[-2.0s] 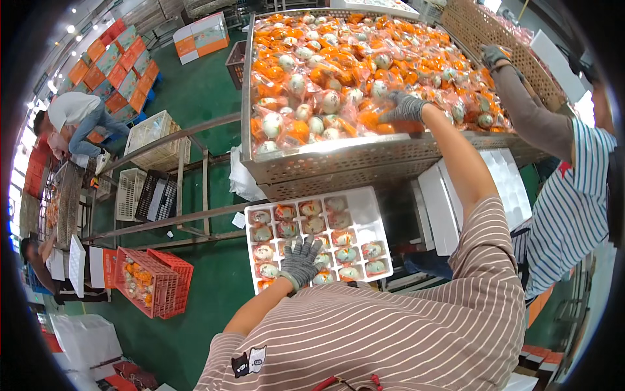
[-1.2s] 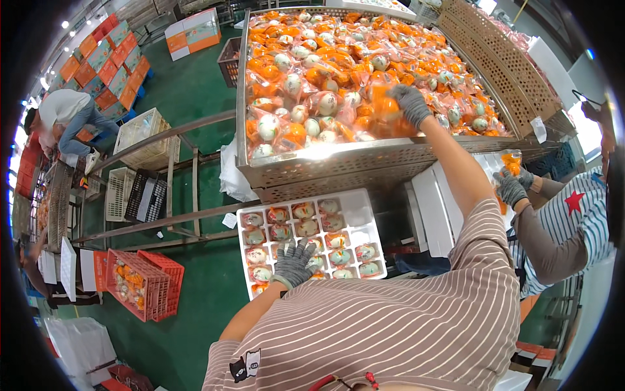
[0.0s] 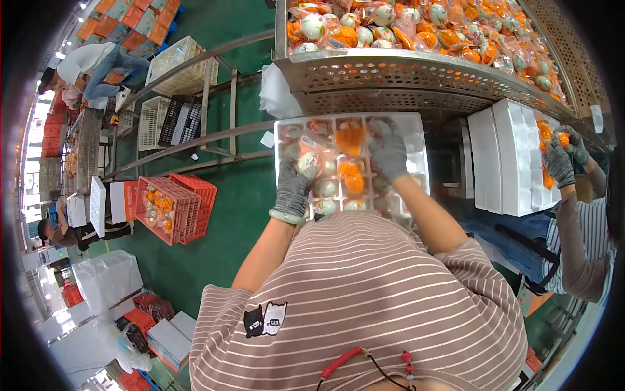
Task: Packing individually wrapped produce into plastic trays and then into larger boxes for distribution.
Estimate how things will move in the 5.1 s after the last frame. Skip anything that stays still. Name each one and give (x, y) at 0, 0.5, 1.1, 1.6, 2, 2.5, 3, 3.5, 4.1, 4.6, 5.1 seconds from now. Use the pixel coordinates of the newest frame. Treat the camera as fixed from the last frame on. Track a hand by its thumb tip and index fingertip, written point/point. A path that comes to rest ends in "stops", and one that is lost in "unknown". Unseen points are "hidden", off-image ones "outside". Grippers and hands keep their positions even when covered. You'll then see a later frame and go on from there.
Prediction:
egg in orange and clear wrapper: (376, 132) (369, 159) (407, 163) stops
egg in orange and clear wrapper: (310, 163) (335, 163) (361, 163) (356, 167) (355, 156) (377, 172) (403, 144) stops
egg in orange and clear wrapper: (350, 140) (353, 138) (360, 135) (360, 135) (360, 135) (360, 135) (360, 135) (359, 133) (361, 139) (393, 127) (404, 127)
left hand: (316, 165)/(302, 153) (354, 172)/(354, 147) (365, 170)/(365, 153) (358, 192)/(360, 168) (342, 147)/(355, 149) (372, 175)/(368, 162) (360, 172)/(361, 165) (354, 153)/(351, 130) (349, 145)/(346, 141) (385, 137)/(385, 127) (324, 143)/(317, 129)
right hand: (363, 140)/(372, 124) (357, 176)/(368, 142) (409, 169)/(406, 159) (408, 166)/(408, 153) (356, 184)/(364, 150) (372, 182)/(373, 160) (402, 151)/(408, 134) (404, 147)/(405, 142) (353, 157)/(365, 137) (399, 141)/(389, 124) (401, 128)/(398, 121)

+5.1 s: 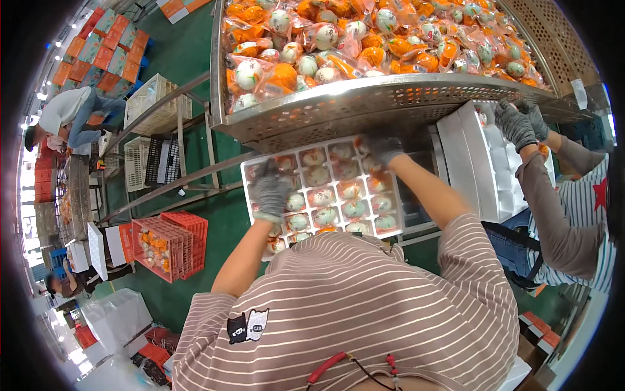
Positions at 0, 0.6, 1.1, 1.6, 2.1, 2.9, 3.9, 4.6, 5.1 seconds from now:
white foam tray filled with eggs: (321, 194) (321, 194) (321, 194) (321, 194) (320, 193) (320, 196) (318, 200) (319, 179) (319, 179)
egg in orange and clear wrapper: (365, 146) (351, 152) (317, 191) (379, 145) (364, 144) stops
left hand: (288, 178)/(279, 165) (307, 196)/(298, 172) (332, 176)/(328, 168) (341, 198)/(341, 184) (278, 217)/(275, 206) (261, 204)/(254, 196) (272, 237)/(261, 222) (267, 213)/(271, 203) (267, 194)/(269, 187)
right hand: (365, 145)/(361, 138) (359, 144)/(361, 136) (326, 198)/(330, 169) (384, 154)/(381, 137) (368, 149)/(363, 134) (366, 163)/(375, 152) (337, 203)/(342, 171) (335, 249)/(344, 239) outside

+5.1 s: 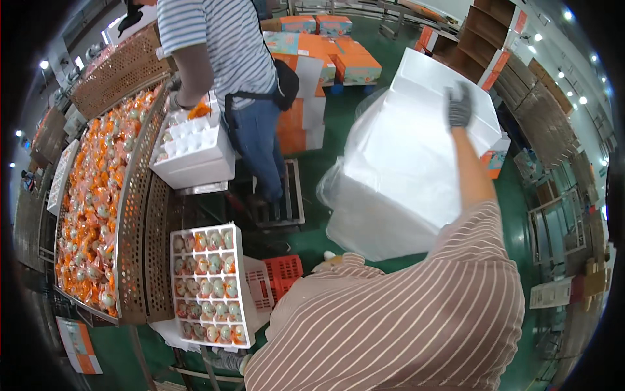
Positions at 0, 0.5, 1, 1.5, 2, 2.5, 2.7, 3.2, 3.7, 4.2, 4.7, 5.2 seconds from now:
white foam compartment tray: (447, 96) (439, 98) (441, 97) (375, 93) (209, 269) (211, 283) (211, 285) (210, 282) (175, 282) stops
left hand: (224, 332)/(222, 330) (323, 150)/(315, 134) (396, 61)/(392, 64) (244, 126)/(261, 120) (170, 349)/(168, 332) (204, 345)/(205, 331) (205, 349)/(206, 336) (208, 346)/(210, 334) (97, 298)/(87, 304) (99, 243)/(84, 263) (99, 239)/(84, 262) (99, 240)/(86, 269)
right hand: (444, 90)/(458, 85) (488, 128)/(493, 132) (493, 144)/(492, 142) (473, 136)/(466, 126) (198, 176)/(192, 177) (188, 218)/(194, 217) (189, 226)/(193, 222) (190, 225)/(194, 219) (96, 196)/(98, 200) (85, 236)/(78, 224) (84, 236)/(81, 229) (84, 237)/(83, 234)

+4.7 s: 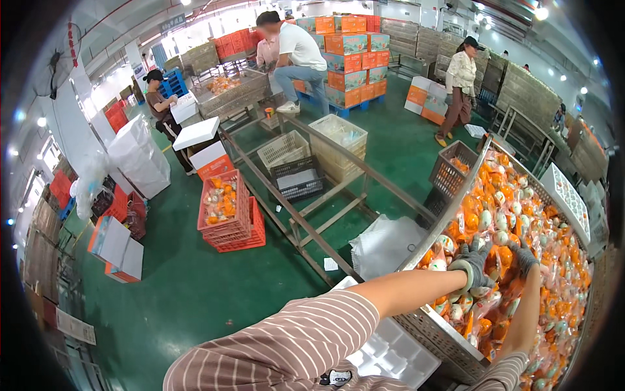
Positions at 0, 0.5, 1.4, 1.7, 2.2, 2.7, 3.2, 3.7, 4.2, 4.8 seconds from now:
handful of orange-wrapped eggs: (499, 256) (500, 263) (500, 259) (516, 248) (483, 354) (365, 357) stops
handful of orange-wrapped eggs: hidden hidden hidden hidden hidden hidden hidden (469, 290) (477, 297) (501, 288)
left hand: (489, 287)/(487, 240) (490, 282)/(481, 235) (500, 251)/(493, 239) (515, 234)/(509, 226) (481, 337)/(493, 305) (343, 350)/(358, 341) (376, 342)/(404, 320) (469, 305)/(482, 257) (465, 310)/(494, 266) (515, 284)/(534, 247)
right hand: (510, 244)/(517, 238) (508, 250)/(512, 243) (513, 255)/(503, 252) (527, 246)/(512, 244) (499, 359)/(492, 328) (378, 366)/(395, 356) (493, 312)/(518, 293) (480, 287)/(478, 279) (488, 288)/(485, 281) (514, 275)/(505, 270)

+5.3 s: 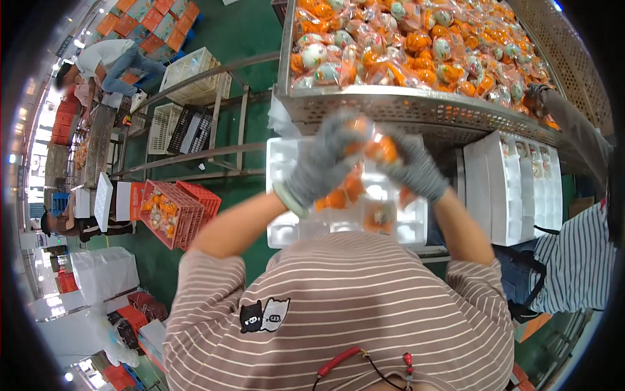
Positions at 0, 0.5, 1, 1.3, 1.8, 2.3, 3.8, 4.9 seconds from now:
handful of orange-wrapped eggs: (371, 145) (384, 175) (384, 175) (384, 175) hidden hidden hidden hidden
egg in orange and clear wrapper: hidden hidden (381, 61) (409, 121) (370, 153) (378, 147) stops
egg in orange and clear wrapper: hidden hidden hidden (337, 69) (308, 48) (342, 184) (283, 147) (293, 149)
left hand: (357, 155)/(365, 134) (345, 198)/(337, 165) (335, 83)/(333, 40) (332, 84)/(334, 57) (333, 78)/(332, 60) (344, 196)/(350, 200) (280, 167)/(280, 159) (289, 152)/(288, 143)
right hand: (378, 164)/(379, 129) (377, 81)/(374, 39) (366, 55)/(364, 35) (403, 146)/(389, 95) (377, 175)/(377, 143) (336, 196)/(339, 162) (295, 154)/(283, 142) (336, 190)/(327, 161)

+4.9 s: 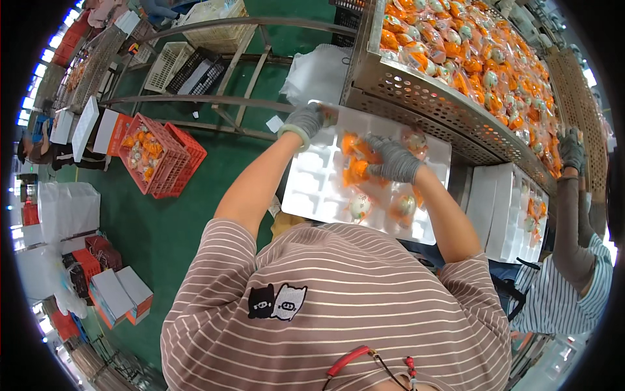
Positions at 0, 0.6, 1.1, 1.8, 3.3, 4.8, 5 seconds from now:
egg in orange and clear wrapper: (359, 148) (354, 134) (328, 130) (317, 132) stops
egg in orange and clear wrapper: (355, 172) (355, 172) (355, 172) (355, 172) (313, 150) stops
egg in orange and clear wrapper: (359, 207) (359, 207) (359, 207) (359, 207) (359, 207) (330, 180) (316, 166)
left hand: (320, 117)/(320, 108) (355, 158)/(341, 119) (300, 132)/(294, 117) (315, 130)/(312, 120) (301, 164)/(302, 158) (317, 179)/(323, 172) (301, 176)/(302, 165)
right hand: (367, 168)/(365, 137) (369, 142)/(363, 115) (324, 139)/(322, 121) (343, 148)/(337, 134) (313, 157)/(314, 145) (330, 184)/(332, 169) (312, 179)/(323, 160)

